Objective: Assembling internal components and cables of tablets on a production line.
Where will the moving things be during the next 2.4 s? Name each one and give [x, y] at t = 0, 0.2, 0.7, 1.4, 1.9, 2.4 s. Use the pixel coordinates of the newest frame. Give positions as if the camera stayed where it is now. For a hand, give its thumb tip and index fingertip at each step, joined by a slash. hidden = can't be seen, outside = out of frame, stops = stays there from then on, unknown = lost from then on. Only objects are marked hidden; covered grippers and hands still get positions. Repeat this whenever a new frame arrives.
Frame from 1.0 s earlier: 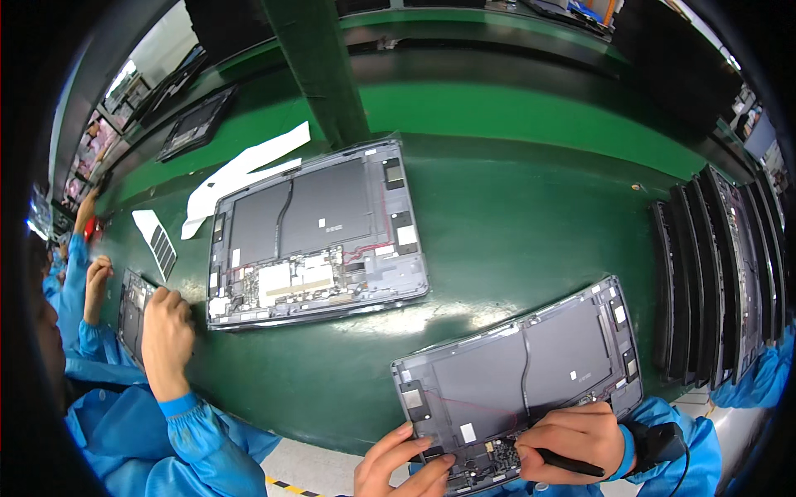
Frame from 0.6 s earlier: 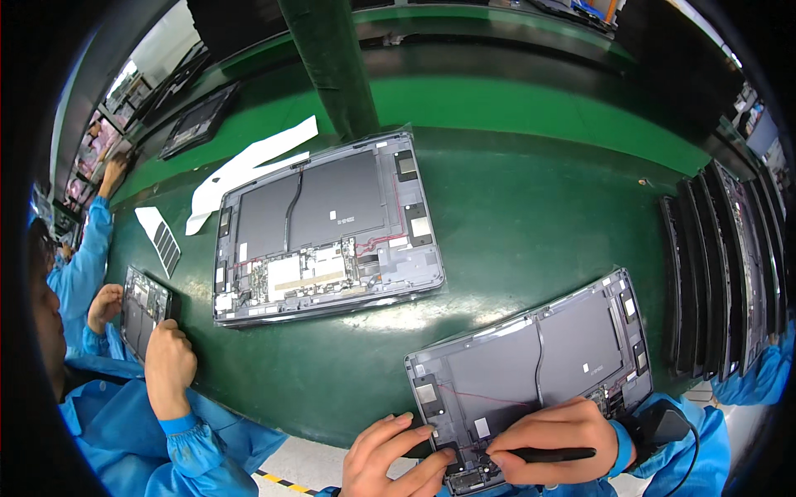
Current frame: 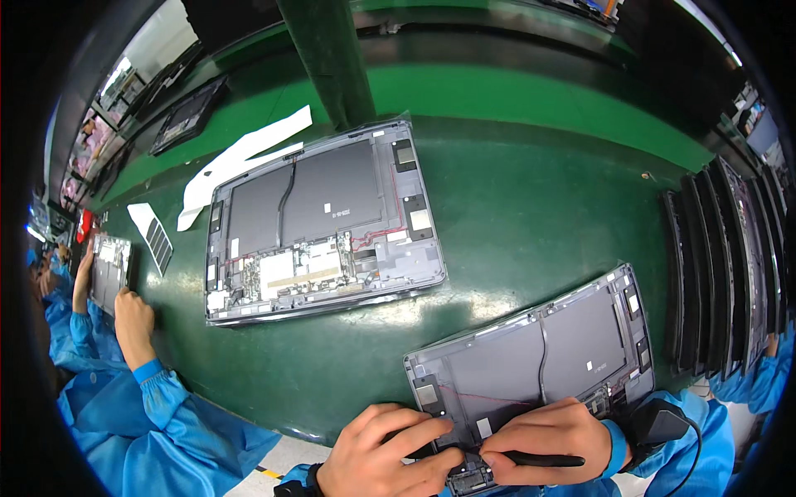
black tweezers: [539, 460] [543, 458] [537, 472] [574, 420] [524, 408] [527, 381]
left hand: [442, 466]/[456, 454] [437, 461]/[456, 454] [432, 461]/[454, 452] [417, 434]/[430, 415] [419, 416]/[436, 394] [406, 412]/[432, 394]
right hand: [490, 464]/[486, 452] [492, 465]/[487, 452] [487, 467]/[486, 452] [518, 432]/[517, 417] [481, 412]/[476, 390] [472, 393]/[467, 379]

